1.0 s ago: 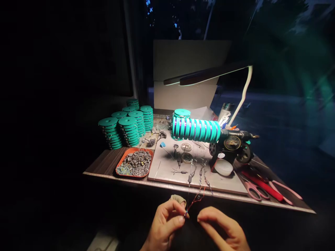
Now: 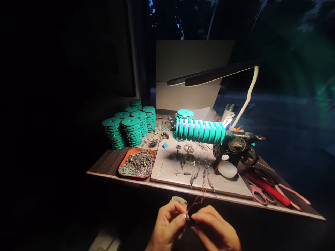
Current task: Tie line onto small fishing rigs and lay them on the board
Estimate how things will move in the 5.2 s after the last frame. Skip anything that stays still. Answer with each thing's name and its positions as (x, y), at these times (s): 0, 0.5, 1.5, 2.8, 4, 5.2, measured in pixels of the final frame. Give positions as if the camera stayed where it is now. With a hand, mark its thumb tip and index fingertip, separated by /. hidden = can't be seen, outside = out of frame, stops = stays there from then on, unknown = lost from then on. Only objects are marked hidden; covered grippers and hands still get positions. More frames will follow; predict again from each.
small fishing rig with red cord: (194, 205) (193, 205) (185, 210) (184, 206) (193, 201) (195, 200)
left hand: (187, 215)/(185, 220) (186, 215)/(185, 219) (183, 213)/(185, 216) (182, 210)/(183, 212) (187, 214)/(188, 211) (192, 213)/(189, 213)
right hand: (196, 227)/(193, 222) (197, 226)/(188, 218) (188, 202)/(196, 213) (185, 206)/(184, 213) (186, 220)/(182, 228) (186, 227)/(188, 240)

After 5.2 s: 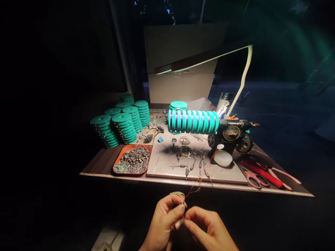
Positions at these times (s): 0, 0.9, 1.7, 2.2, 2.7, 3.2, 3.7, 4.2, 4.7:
small fishing rig with red cord: (191, 193) (185, 198) (183, 189) (169, 184) (166, 184) (170, 184) (177, 187) hidden hidden
left hand: (187, 206)/(184, 206) (185, 197)/(186, 201) (181, 193)/(173, 199) (171, 191)/(164, 195) (168, 191)/(164, 195) (170, 191)/(167, 194) (180, 193)/(176, 198) (191, 196)/(186, 203) (175, 185)/(181, 186)
right hand: (182, 220)/(185, 232) (191, 186)/(193, 198) (185, 199)/(182, 205) (183, 180)/(176, 178) (169, 180)/(172, 185) (173, 178)/(176, 187) (182, 177)/(192, 191) (149, 170)/(157, 173) (171, 176)/(172, 183)

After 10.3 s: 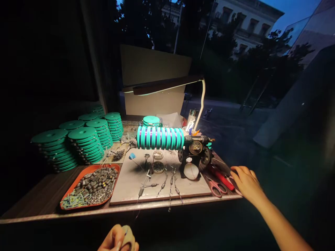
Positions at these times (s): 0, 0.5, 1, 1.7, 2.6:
red pen-shaped lighter: (222, 178) (202, 191) (179, 188) (144, 184) (139, 184)
right hand: (229, 174)/(228, 172) (200, 202)/(194, 183) unknown

